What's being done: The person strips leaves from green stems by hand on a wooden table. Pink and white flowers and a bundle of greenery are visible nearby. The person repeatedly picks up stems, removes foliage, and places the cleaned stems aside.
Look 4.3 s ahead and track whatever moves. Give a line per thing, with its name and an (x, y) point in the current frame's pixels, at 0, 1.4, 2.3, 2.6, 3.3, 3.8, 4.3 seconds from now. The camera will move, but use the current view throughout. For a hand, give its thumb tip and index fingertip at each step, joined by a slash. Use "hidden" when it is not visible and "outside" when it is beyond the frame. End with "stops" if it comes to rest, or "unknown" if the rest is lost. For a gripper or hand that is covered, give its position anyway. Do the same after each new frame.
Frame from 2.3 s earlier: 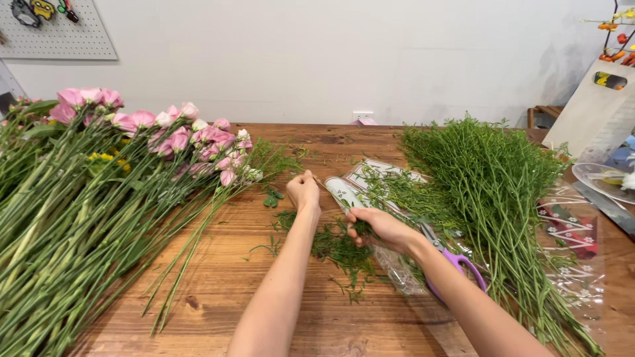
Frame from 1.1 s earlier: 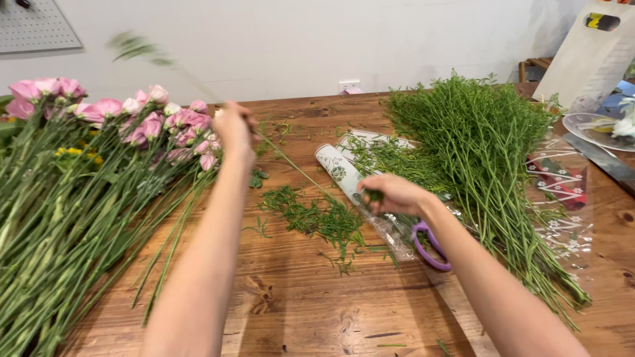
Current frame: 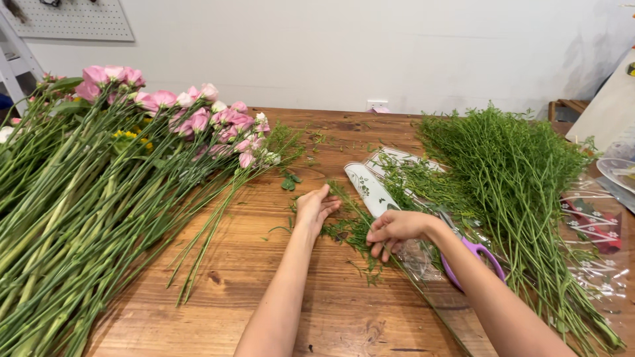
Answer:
thin green stem with feathery tip: (395, 258) (372, 251) (366, 258) (366, 256) (365, 253) (356, 258) (361, 254)
left hand: (328, 184)/(330, 191) (339, 196)/(338, 194) (320, 177)/(321, 191) (339, 192)/(336, 194) (339, 189)/(336, 194) (335, 191)/(328, 200) (344, 195)/(343, 199)
right hand: (367, 239)/(369, 245) (338, 209)/(339, 206) (336, 208)/(341, 198) (339, 210)/(344, 201) (340, 198)/(339, 195) (338, 210)/(337, 210) (345, 211)/(343, 209)

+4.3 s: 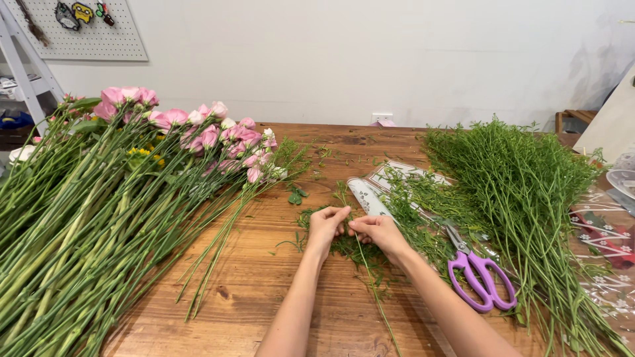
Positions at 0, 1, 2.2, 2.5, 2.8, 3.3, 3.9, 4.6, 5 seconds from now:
left hand: (350, 208)/(348, 213) (354, 216)/(353, 221) (357, 214)/(355, 200) (354, 214)/(352, 202) (338, 205)/(345, 200) (353, 211)/(353, 216) (356, 216)/(357, 218) (353, 211)/(352, 213) (343, 210)/(343, 205)

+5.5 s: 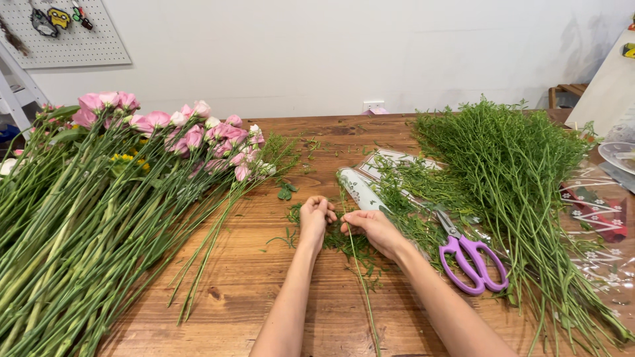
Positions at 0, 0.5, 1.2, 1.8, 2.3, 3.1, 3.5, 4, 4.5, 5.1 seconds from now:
left hand: (324, 200)/(328, 199) (345, 198)/(340, 195) (340, 198)/(341, 199) (342, 197)/(339, 194) (331, 196)/(332, 191) (345, 195)/(345, 197) (328, 195)/(329, 198) (337, 192)/(336, 192) (340, 194)/(336, 186) (311, 182)/(312, 180)

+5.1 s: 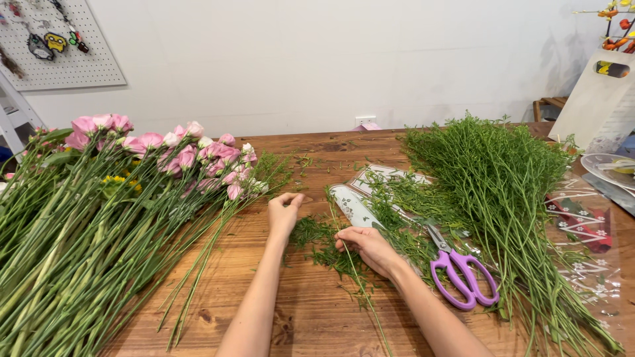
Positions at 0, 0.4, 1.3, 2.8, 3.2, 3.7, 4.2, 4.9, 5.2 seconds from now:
left hand: (304, 198)/(305, 196) (322, 207)/(321, 214) (325, 215)/(324, 214) (315, 199)/(313, 198) (335, 198)/(334, 199) (327, 195)/(328, 204) (312, 197)/(312, 198) (323, 201)/(325, 201) (303, 197)/(307, 199)

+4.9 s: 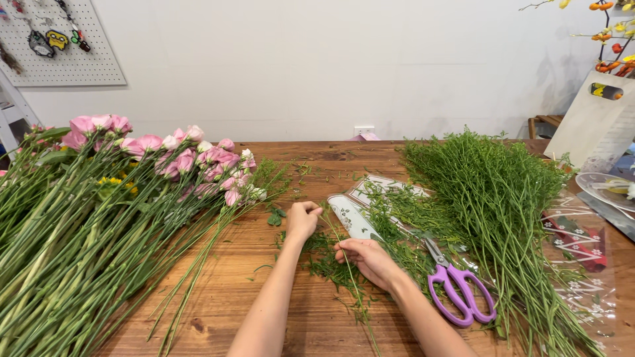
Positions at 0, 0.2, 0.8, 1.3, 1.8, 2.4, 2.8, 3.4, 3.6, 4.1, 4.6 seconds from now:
thin green stem with feathery tip: (352, 278) (354, 277) (356, 277) (358, 277) (360, 277) (361, 276) (361, 274) (366, 274) (364, 275) stops
left hand: (321, 209)/(322, 210) (301, 204)/(304, 207) (324, 202)/(318, 205) (306, 205)/(311, 209) (333, 224)/(329, 213) (310, 210)/(312, 211) (331, 217)/(327, 210) (317, 206)/(318, 207) (332, 202)/(327, 202) (325, 202)/(326, 203) (334, 212)/(335, 202)
right hand: (342, 243)/(334, 246) (345, 241)/(336, 244) (347, 241)/(336, 244) (347, 241)/(336, 244) (350, 240)/(338, 243) (351, 240)/(341, 244) (351, 240)/(341, 243) (353, 239)/(348, 244) (350, 241)/(345, 245) (348, 241)/(338, 245) (345, 242)/(336, 245)

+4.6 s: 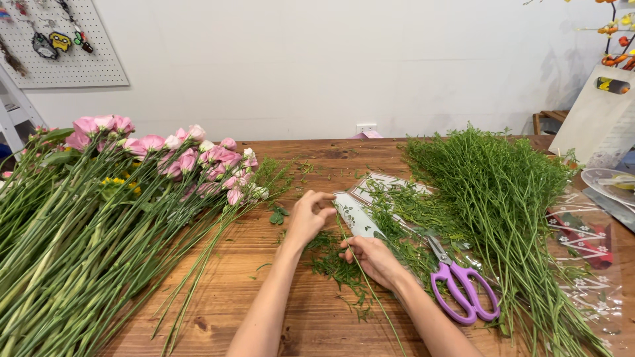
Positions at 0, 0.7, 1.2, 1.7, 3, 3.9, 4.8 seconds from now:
thin green stem with feathery tip: (364, 276) (363, 277) (364, 277) (364, 277) (376, 272) (359, 200) (221, 235)
left hand: (337, 211)/(337, 201) (342, 223)/(337, 215) (318, 212)/(318, 222) (331, 222)/(333, 226) (358, 233)/(362, 248) (365, 185)/(367, 184) (247, 197)/(246, 197)
right hand: (348, 240)/(339, 244) (347, 240)/(338, 243) (347, 242)/(338, 244) (347, 242)/(338, 244) (361, 211)/(359, 210) (391, 216)/(386, 206) (318, 229)/(312, 221)

